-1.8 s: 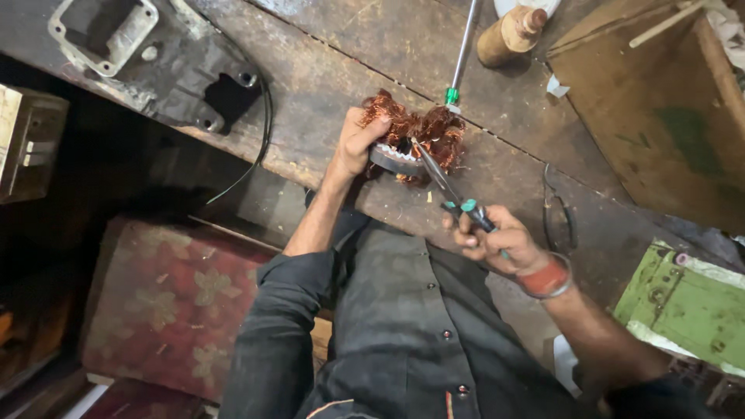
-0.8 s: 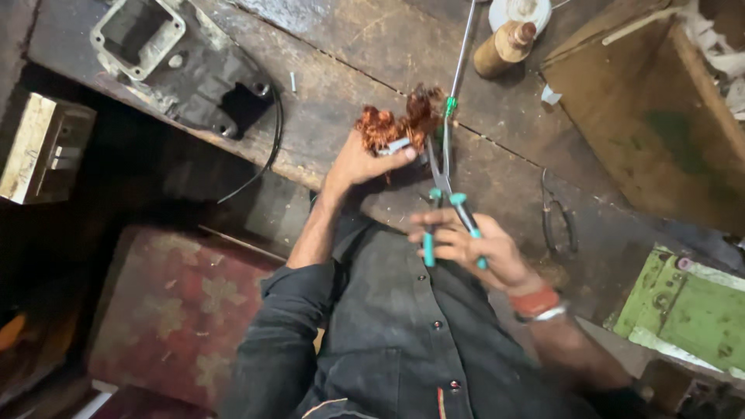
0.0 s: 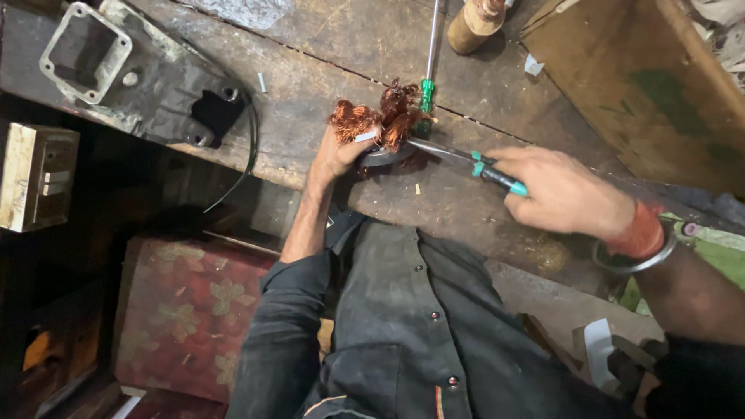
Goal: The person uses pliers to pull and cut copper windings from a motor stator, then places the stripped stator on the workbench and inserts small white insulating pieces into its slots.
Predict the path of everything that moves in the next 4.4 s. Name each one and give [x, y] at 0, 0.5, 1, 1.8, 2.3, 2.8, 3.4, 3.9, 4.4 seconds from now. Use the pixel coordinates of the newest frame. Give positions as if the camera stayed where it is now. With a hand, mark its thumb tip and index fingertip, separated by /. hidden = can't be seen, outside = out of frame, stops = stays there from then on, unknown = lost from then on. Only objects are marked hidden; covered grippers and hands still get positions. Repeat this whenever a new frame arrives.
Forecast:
long-nose pliers with teal and black handles: [475, 164] [476, 162] [469, 165] [444, 179] [450, 186] [461, 186] [440, 186] [436, 177] [449, 185]
motor stator with copper windings: [382, 140] [384, 141] [381, 140] [371, 129] [385, 133] [396, 145] [384, 136] [375, 135] [390, 139]
left hand: [376, 136]/[372, 130] [382, 133]/[381, 124] [373, 130]/[374, 122] [375, 164]/[370, 122] [384, 125]/[378, 112] [397, 133]/[388, 130] [368, 117]/[369, 116] [359, 109]/[360, 119] [354, 127]/[317, 117]
right hand: [516, 198]/[494, 168] [512, 185]/[475, 185] [503, 194]/[467, 191] [471, 222]/[445, 198] [470, 228]/[454, 199] [490, 227]/[469, 213] [479, 234]/[443, 204] [470, 218]/[436, 201] [466, 224]/[449, 212]

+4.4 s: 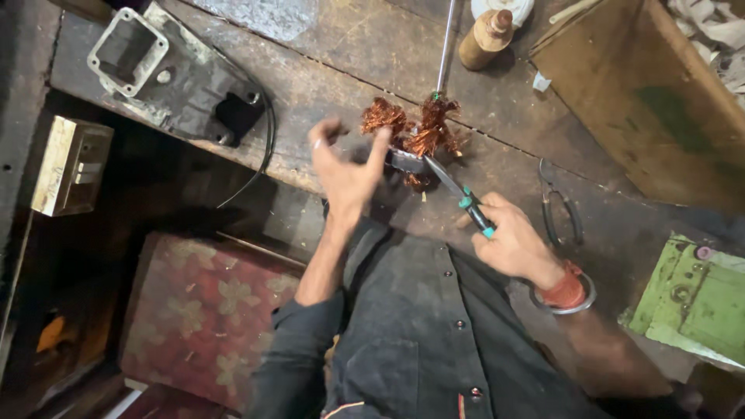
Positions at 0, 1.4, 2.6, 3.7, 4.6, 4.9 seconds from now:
long-nose pliers with teal and black handles: [463, 197] [435, 194] [456, 174] [455, 189] [473, 183] [471, 200]
motor stator with copper windings: [407, 149] [402, 132] [403, 136] [415, 132] [415, 131] [419, 140]
left hand: [374, 136]/[338, 125] [379, 135]/[376, 140] [410, 170]/[387, 137] [395, 119]/[393, 140] [426, 143]/[410, 138] [430, 153]/[412, 143]
right hand: [479, 236]/[463, 223] [469, 251]/[462, 234] [506, 211]/[477, 198] [496, 247]/[490, 233] [491, 232]/[480, 202] [497, 246]/[478, 241]

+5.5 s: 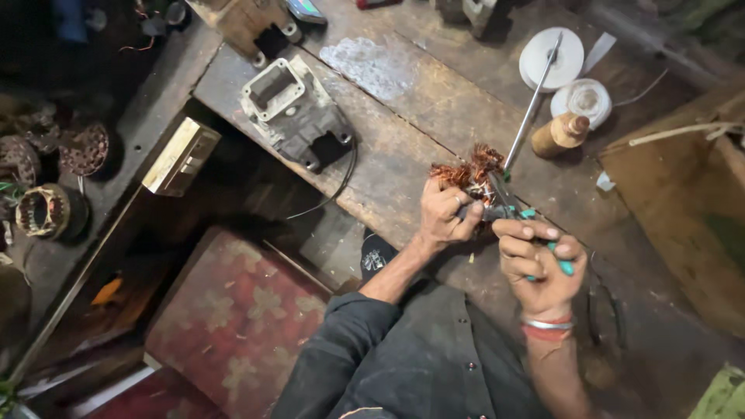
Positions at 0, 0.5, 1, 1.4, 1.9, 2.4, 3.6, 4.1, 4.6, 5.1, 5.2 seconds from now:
long-nose pliers with teal and black handles: [519, 214] [514, 262] [524, 294] [535, 285] [528, 283] [493, 269] [513, 274] [474, 237] [485, 256] [518, 263] [519, 261]
motor stator with copper windings: [477, 196] [478, 209] [480, 212] [484, 216] [482, 219] [469, 203] [479, 209] [466, 193] [465, 192] [462, 204] [461, 205]
left hand: [481, 206]/[469, 206] [491, 246]/[473, 208] [493, 249]/[477, 211] [491, 255]/[480, 214] [494, 263]/[479, 223] [456, 184]/[455, 202] [485, 219]/[474, 217] [449, 178]/[450, 198] [456, 199]/[448, 204] stops
right hand: [566, 252]/[558, 242] [534, 336]/[509, 297] [538, 343]/[507, 310] [553, 333]/[537, 305] [550, 319]/[527, 311] [507, 318]/[500, 293] [525, 309]/[520, 284] [482, 287]/[480, 265] [497, 307]/[473, 281] [532, 306]/[528, 279] [538, 305]/[533, 283]

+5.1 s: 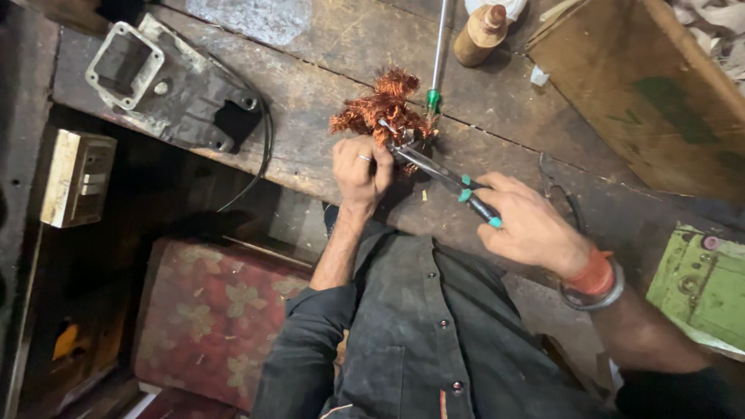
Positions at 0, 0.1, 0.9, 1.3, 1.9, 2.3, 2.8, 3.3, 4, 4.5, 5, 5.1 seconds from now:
long-nose pliers with teal and black handles: [462, 187] [462, 184] [483, 195] [473, 176] [437, 181] [471, 188] [450, 190] [412, 164] [464, 189] [441, 173] [482, 194] [484, 190]
motor stator with copper windings: [390, 142] [389, 144] [420, 135] [414, 128] [407, 120] [410, 123] [406, 129] [383, 113] [421, 136] stops
left hand: [380, 146]/[378, 149] [383, 145]/[380, 146] [417, 151]/[405, 155] [404, 131]/[394, 136] [373, 103]/[381, 122] [403, 121]/[392, 131] [382, 118]/[380, 129] [350, 105]/[363, 114] [418, 137]/[405, 144] [418, 134]/[399, 137] [403, 140]/[407, 112] [402, 143]/[408, 109]
right hand: [485, 227]/[476, 200] [491, 224]/[482, 202] [503, 231]/[493, 210] [496, 211]/[472, 199] [452, 231]/[432, 200] [486, 225]/[469, 202] [466, 235]/[441, 214] [434, 214]/[412, 184] [474, 224]/[460, 201] [458, 217]/[431, 192] [503, 234]/[484, 207] [506, 227]/[488, 202]

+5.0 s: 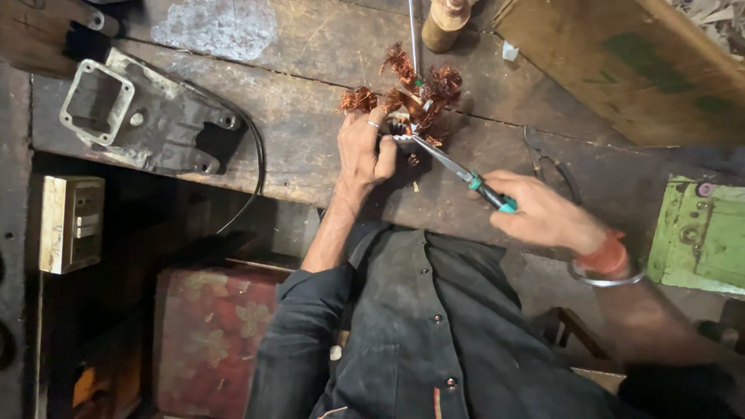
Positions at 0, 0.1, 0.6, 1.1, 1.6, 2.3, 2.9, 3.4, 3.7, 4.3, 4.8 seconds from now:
long-nose pliers with teal and black handles: [473, 180] [474, 176] [489, 172] [420, 173] [460, 182] [429, 153] [471, 200] [477, 181] [483, 177] [452, 186] [441, 178]
motor stator with copper windings: [403, 132] [401, 131] [422, 140] [375, 121] [399, 143] [394, 134] [397, 140] [403, 146] [406, 148] [397, 138] [385, 132]
left hand: [389, 137]/[389, 110] [388, 140]/[390, 107] [422, 157]/[431, 130] [343, 119]/[356, 108] [382, 132]/[388, 134] [377, 137]/[382, 139] [424, 160]/[394, 132] [427, 175]/[403, 134] [434, 177]/[403, 137] [382, 116]/[376, 144] [372, 123]/[372, 137]
right hand: [498, 218]/[476, 193] [500, 210]/[480, 188] [514, 197]/[496, 191] [436, 212]/[415, 191] [478, 220]/[460, 194] [458, 169]/[444, 151] [492, 239]/[475, 210] [497, 210]/[483, 195] [502, 205]/[492, 193] [477, 221]/[452, 204] [458, 214]/[439, 183]

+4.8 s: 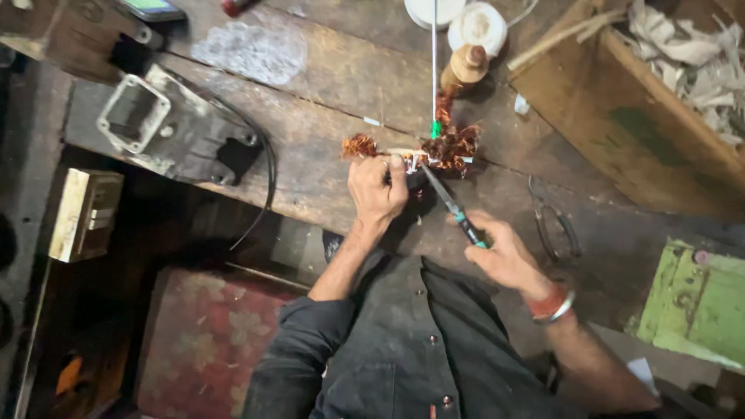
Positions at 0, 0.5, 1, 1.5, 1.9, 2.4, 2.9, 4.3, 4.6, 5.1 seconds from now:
long-nose pliers with teal and black handles: [458, 214] [444, 209] [443, 205] [464, 242] [479, 218] [485, 211] [465, 206] [428, 204] [445, 194] [473, 230]
motor stator with copper windings: [410, 165] [409, 172] [403, 174] [413, 173] [422, 174] [423, 186] [411, 169] [400, 180] [399, 189] [399, 187]
left hand: [398, 156]/[396, 168] [398, 160]/[402, 168] [419, 175]/[391, 183] [410, 164]/[405, 163] [418, 166]/[407, 176] [421, 177]/[414, 177] [396, 149]/[394, 168] [370, 169]/[373, 186] [421, 201]/[397, 189] [418, 205]/[392, 183]
right hand: [471, 251]/[455, 219] [467, 242]/[445, 223] [477, 241]/[453, 217] [489, 287]/[458, 256] [505, 263]/[486, 225] [522, 242]/[497, 213] [505, 251]/[467, 223] [460, 246]/[429, 215] [487, 216]/[461, 189] [501, 277]/[484, 244]

